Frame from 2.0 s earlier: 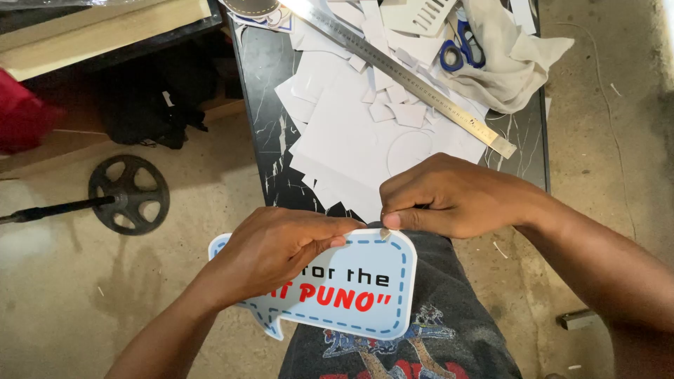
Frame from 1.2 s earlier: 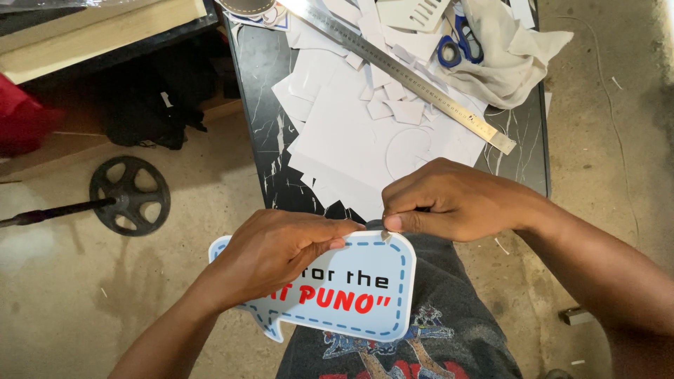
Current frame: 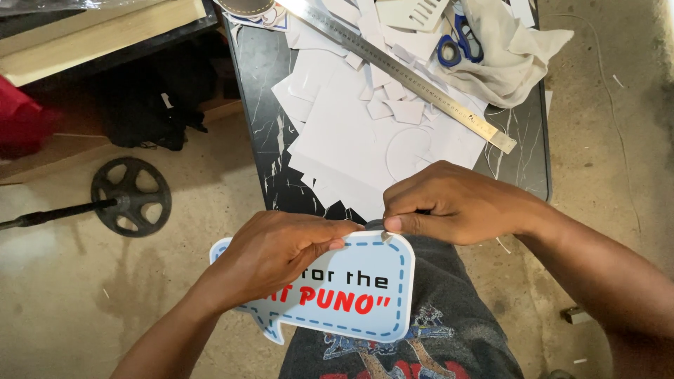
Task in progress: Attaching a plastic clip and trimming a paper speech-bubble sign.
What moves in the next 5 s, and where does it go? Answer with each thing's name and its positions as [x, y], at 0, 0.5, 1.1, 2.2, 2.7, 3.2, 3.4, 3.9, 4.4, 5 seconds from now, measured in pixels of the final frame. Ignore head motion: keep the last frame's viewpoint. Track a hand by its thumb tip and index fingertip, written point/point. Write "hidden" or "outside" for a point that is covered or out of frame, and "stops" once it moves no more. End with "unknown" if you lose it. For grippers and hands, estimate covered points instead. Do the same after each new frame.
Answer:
yellow and black utility knife: [386, 234] [388, 233] [390, 234] [390, 237] [388, 234] [382, 233] [383, 234] [387, 239] [389, 240] [412, 229]
left hand: [338, 244]/[358, 232] [337, 243]/[357, 229] [339, 243]/[359, 229] [329, 242]/[348, 229] [326, 240]/[344, 225] [325, 243]/[343, 228] [325, 243]/[343, 228] [326, 244]/[347, 224] [326, 242]/[346, 226] [317, 223]/[337, 214]
right hand: [387, 231]/[409, 231] [389, 230]/[399, 237] [394, 231]/[402, 235] [395, 235]/[397, 239] [393, 229]/[394, 233] [388, 228]/[393, 232] [389, 230]/[392, 231] [393, 234]/[398, 239] [396, 235]/[397, 243] [412, 214]/[407, 232]

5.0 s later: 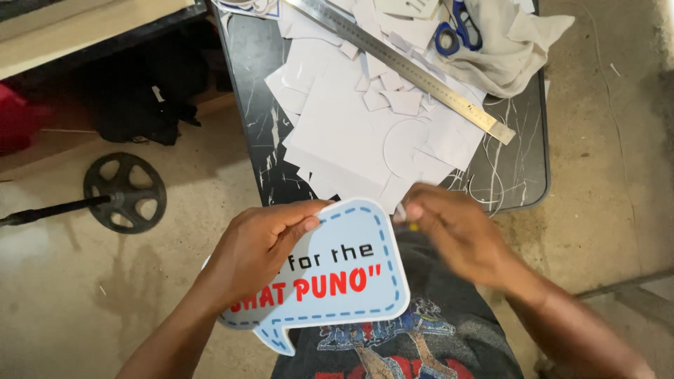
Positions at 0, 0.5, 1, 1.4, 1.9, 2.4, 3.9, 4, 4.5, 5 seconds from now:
light blue speech-bubble sign: [307, 272] [318, 266] [323, 285] [326, 288] stops
yellow and black utility knife: [411, 223] [496, 157] [418, 228] [411, 239] [415, 252] stops
left hand: [314, 219]/[334, 209] [316, 219]/[331, 206] [335, 249]/[343, 239] [340, 252]/[348, 241] [337, 252]/[345, 240] [337, 254]/[345, 245] [337, 251]/[345, 238] stops
right hand: [411, 208]/[406, 227] [425, 153]/[426, 148] [423, 225]/[407, 226] [416, 236]/[403, 245] [417, 253]/[403, 256] [417, 255]/[401, 258] [424, 250]/[407, 251] [420, 250]/[404, 251] [424, 259]/[409, 258] [422, 252]/[410, 250]

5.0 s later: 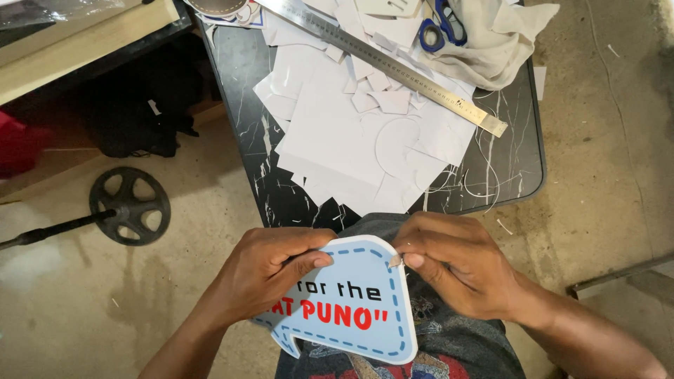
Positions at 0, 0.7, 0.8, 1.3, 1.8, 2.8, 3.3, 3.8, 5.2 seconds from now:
yellow and black utility knife: [400, 260] [400, 261] [400, 262] [405, 265] [405, 275] [399, 228] [403, 234] [404, 239] [402, 247]
left hand: [327, 260]/[337, 246] [329, 261]/[338, 247] [327, 261]/[338, 247] [330, 258]/[338, 246] [329, 257]/[338, 241] [335, 247]/[345, 230] [334, 248]/[343, 226] [334, 248]/[340, 232] [329, 252]/[332, 231]
right hand: [405, 259]/[395, 256] [406, 259]/[398, 255] [407, 260]/[399, 257] [411, 265]/[402, 258] [414, 273]/[412, 268] [411, 229]/[406, 228] [410, 234]/[405, 233] [411, 237]/[404, 235] [409, 244]/[398, 242]

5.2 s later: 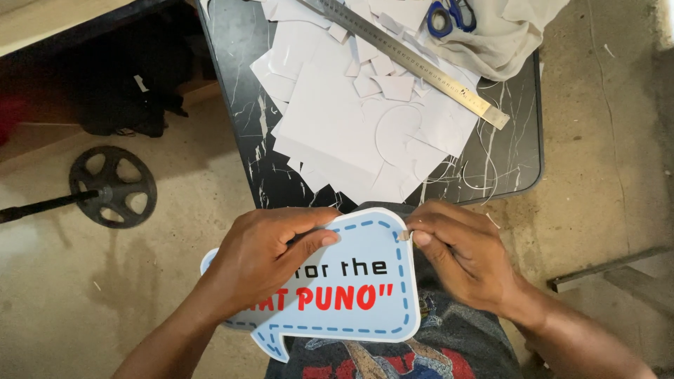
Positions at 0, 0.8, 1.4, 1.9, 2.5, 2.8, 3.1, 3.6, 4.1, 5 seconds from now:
light blue speech-bubble sign: [313, 280] [310, 278] [310, 279] [311, 277] [309, 279] [309, 279] [308, 278] [321, 226] [324, 235] [326, 239]
yellow and black utility knife: [409, 236] [408, 252] [405, 244] [406, 257] [408, 271] [409, 279] [407, 285] [412, 202] [396, 167] [405, 182]
left hand: [332, 238]/[334, 217] [330, 235]/[336, 215] [330, 236]/[338, 217] [329, 235]/[335, 220] [328, 237]/[336, 219] [326, 237]/[334, 220] [325, 238]/[337, 223] [315, 172]/[321, 167] [327, 185]/[330, 155] [325, 191]/[328, 169]
right hand: [416, 233]/[403, 230] [415, 249]/[402, 250] [414, 239]/[407, 240] [414, 257]/[405, 252] [414, 270]/[404, 261] [414, 277]/[405, 269] [415, 284]/[410, 281] [424, 200]/[416, 207] [399, 166]/[391, 168] [411, 180]/[405, 185]

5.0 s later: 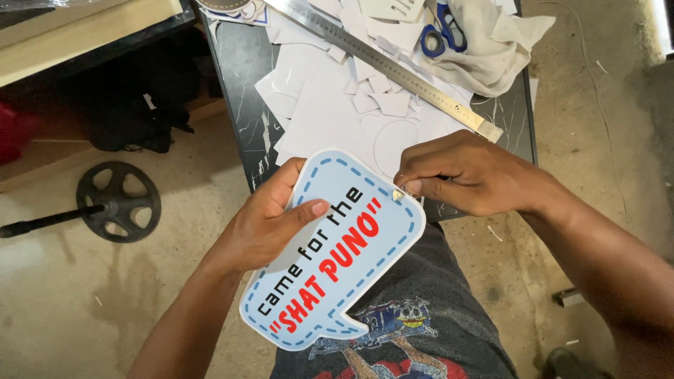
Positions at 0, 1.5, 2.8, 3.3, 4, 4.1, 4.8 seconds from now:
light blue speech-bubble sign: [327, 247] [323, 246] [315, 243] [306, 244] [310, 245] [311, 244] [318, 247]
yellow and black utility knife: [402, 193] [404, 196] [394, 223] [433, 152] [425, 140] [395, 155] [397, 119]
left hand: [327, 202]/[330, 181] [315, 199]/[321, 179] [300, 192]/[304, 171] [280, 199]/[283, 168] [291, 206]/[296, 177] [297, 206]/[300, 176] [307, 211]/[311, 175]
right hand: [408, 191]/[402, 196] [410, 196]/[402, 198] [404, 216]/[397, 214] [412, 161]/[401, 141] [379, 152]/[374, 117] [347, 177]/[340, 140] [351, 134]/[355, 141]

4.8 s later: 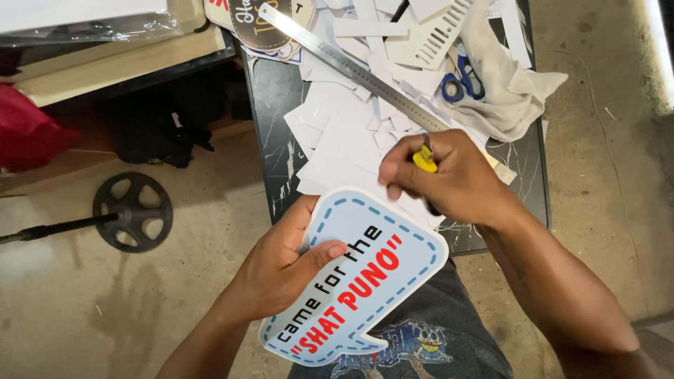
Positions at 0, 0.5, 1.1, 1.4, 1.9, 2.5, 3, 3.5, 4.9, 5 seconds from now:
light blue speech-bubble sign: [349, 278] [353, 274] [356, 268] [356, 267] [335, 237] [350, 255] [349, 250] [348, 258] stops
yellow and black utility knife: [428, 165] [436, 176] [429, 160] [420, 152] [440, 152] [440, 179] [451, 177] [427, 174] [397, 174] [397, 174]
left hand: [342, 244]/[344, 210] [347, 242]/[348, 209] [354, 238]/[355, 207] [356, 236]/[356, 205] [303, 191]/[305, 170] [313, 212]/[313, 179] [311, 210]/[271, 156] [340, 180]/[338, 162] [358, 189]/[356, 171] [357, 189]/[355, 171]
right hand: [384, 176]/[386, 181] [394, 198]/[395, 198] [385, 174]/[380, 167] [380, 165]/[379, 175] [418, 157]/[432, 168] [448, 166]/[421, 167] [411, 200]/[404, 156] [389, 194]/[375, 160] [408, 174]/[390, 167] [406, 175]/[389, 166]

